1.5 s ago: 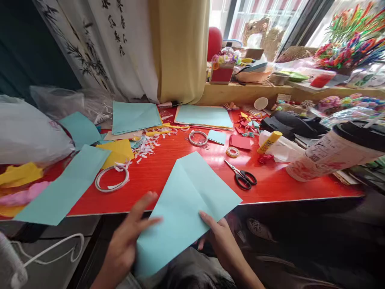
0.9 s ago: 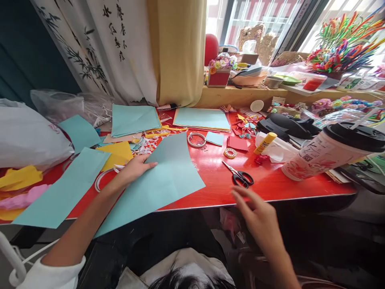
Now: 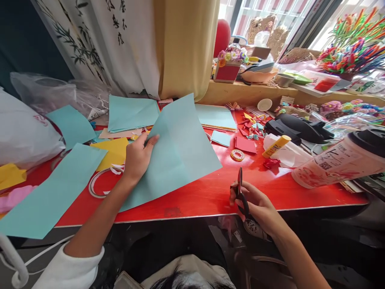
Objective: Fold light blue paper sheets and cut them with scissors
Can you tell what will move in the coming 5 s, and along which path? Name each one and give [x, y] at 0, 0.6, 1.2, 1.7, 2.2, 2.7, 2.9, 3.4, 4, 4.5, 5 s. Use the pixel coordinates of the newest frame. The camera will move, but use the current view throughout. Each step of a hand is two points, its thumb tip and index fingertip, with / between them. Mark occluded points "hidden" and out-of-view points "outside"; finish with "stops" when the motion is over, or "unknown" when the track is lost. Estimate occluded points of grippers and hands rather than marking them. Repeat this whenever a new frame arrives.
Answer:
folded light blue paper sheet: [173, 154] [169, 148] [168, 148] [168, 149] [168, 149] [168, 148] [168, 148] [167, 148] [169, 154] [165, 149] [165, 147]
black-handled scissors: [242, 197] [208, 207] [202, 199] [201, 199] [202, 200] [201, 199] [201, 197] [200, 197] [199, 197] [217, 208] [206, 201]
left hand: [159, 137]/[150, 148] [150, 133]/[140, 148] [151, 134]/[142, 148] [151, 134]/[141, 149] [151, 135]/[142, 149] [151, 134]/[139, 149] [151, 134]/[139, 150] [151, 135]/[140, 149] [154, 137]/[143, 151] [148, 134]/[135, 149] [149, 135]/[135, 151]
right hand: [237, 200]/[231, 186] [202, 229]/[192, 200] [196, 217]/[191, 197] [201, 217]/[192, 200] [198, 218]/[192, 199] [196, 211]/[193, 200] [196, 208]/[194, 202] [195, 204]/[195, 203] [198, 206]/[188, 201] [230, 214]/[199, 209] [208, 205]/[191, 206]

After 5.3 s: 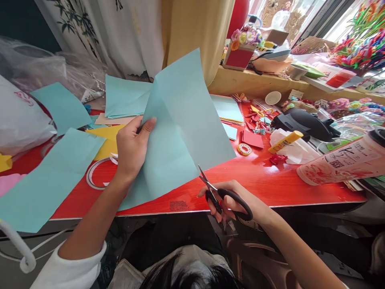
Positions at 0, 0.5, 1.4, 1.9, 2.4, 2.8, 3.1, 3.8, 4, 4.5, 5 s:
folded light blue paper sheet: [173, 135] [174, 134] [178, 138] [178, 137] [178, 139] [180, 140] [180, 141] [180, 139] [180, 140] [177, 142] [176, 141]
black-handled scissors: [220, 196] [249, 188] [225, 175] [226, 173] [224, 179] [225, 180] [224, 179] [225, 177] [227, 176] [267, 169] [228, 208]
right hand: [223, 201]/[200, 201] [251, 200]/[221, 171] [202, 171]/[207, 163] [201, 171]/[212, 165] [200, 175]/[209, 171] [200, 175]/[204, 172] [199, 175]/[203, 174] [202, 172]/[205, 171] [204, 171]/[211, 168] [251, 169]/[253, 157] [229, 217]/[203, 209]

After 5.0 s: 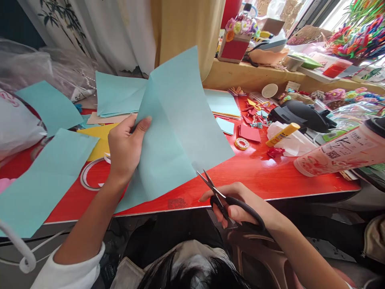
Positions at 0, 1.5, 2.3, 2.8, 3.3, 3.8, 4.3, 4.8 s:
folded light blue paper sheet: [171, 138] [187, 147] [174, 151] [172, 163] [165, 171] [171, 181] [183, 182] [180, 185]
black-handled scissors: [225, 203] [218, 182] [301, 199] [237, 215] [229, 220] [236, 200] [237, 202] [231, 202]
left hand: [151, 119]/[139, 137] [174, 199]/[174, 207] [190, 176]/[181, 171] [191, 178]/[186, 181] [194, 182]/[190, 190] [204, 188]/[193, 179] [191, 192]/[195, 185] [198, 205]/[198, 201]
right hand: [225, 213]/[200, 206] [202, 168]/[202, 168] [277, 190]/[269, 172] [218, 213]/[211, 210] [210, 215]/[206, 200] [216, 194]/[222, 199] [218, 193]/[222, 191] [212, 197]/[217, 190]

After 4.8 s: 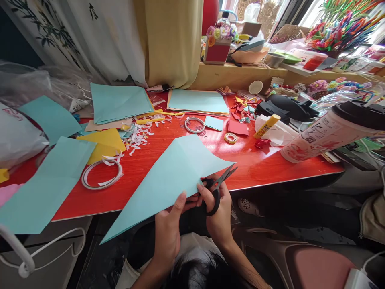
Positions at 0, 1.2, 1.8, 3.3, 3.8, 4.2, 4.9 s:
folded light blue paper sheet: [171, 177] [165, 182] [168, 180] hidden [173, 181] [177, 181] [179, 183]
black-handled scissors: [216, 188] [211, 221] [210, 220] [205, 210] [205, 209] [207, 206] [209, 206]
left hand: [186, 192]/[188, 190] [186, 189]/[190, 204] [186, 190]/[190, 205] unknown
right hand: [199, 185]/[204, 179] [197, 225]/[196, 228] [193, 226]/[197, 231] [190, 212]/[195, 215] [191, 212]/[195, 213] [193, 209]/[199, 213] [194, 206]/[204, 214]

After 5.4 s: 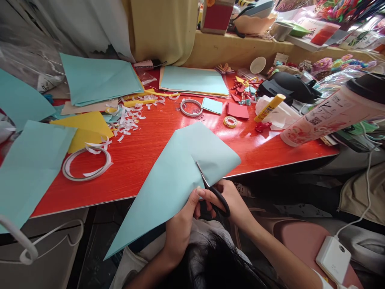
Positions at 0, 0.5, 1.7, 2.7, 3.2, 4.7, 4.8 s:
folded light blue paper sheet: [177, 173] [182, 176] [180, 173] [173, 166] [175, 167] [168, 181] [167, 182]
black-handled scissors: [210, 192] [215, 188] [227, 227] [229, 224] [238, 209] [216, 212] [215, 210]
left hand: [197, 190]/[197, 215] [197, 195]/[202, 210] [172, 187]/[160, 175] [124, 210]/[147, 207] [188, 188]/[192, 198] [191, 202]/[189, 200] [191, 203]/[191, 204]
right hand: [194, 194]/[208, 201] [199, 190]/[214, 200] [229, 241]/[202, 219] [219, 236]/[213, 208] [226, 213]/[221, 203] [205, 221]/[205, 226] [204, 219]/[207, 227]

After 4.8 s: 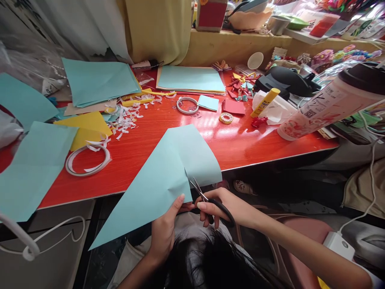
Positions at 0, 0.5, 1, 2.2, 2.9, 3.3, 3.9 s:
folded light blue paper sheet: [162, 177] [173, 190] stops
black-handled scissors: [206, 201] [210, 198] [211, 199] [207, 201] [208, 197] [208, 194] [207, 188]
left hand: [185, 196]/[185, 197] [196, 210]/[200, 216] [197, 209]/[200, 212] [195, 208]/[201, 222] [198, 212]/[202, 226] [199, 213]/[204, 229] [199, 213]/[204, 229]
right hand: [194, 209]/[200, 217] [196, 201]/[197, 209] [197, 203]/[201, 210] [194, 203]/[198, 210] [195, 199]/[200, 207] [194, 199]/[196, 200] [192, 192]/[195, 194]

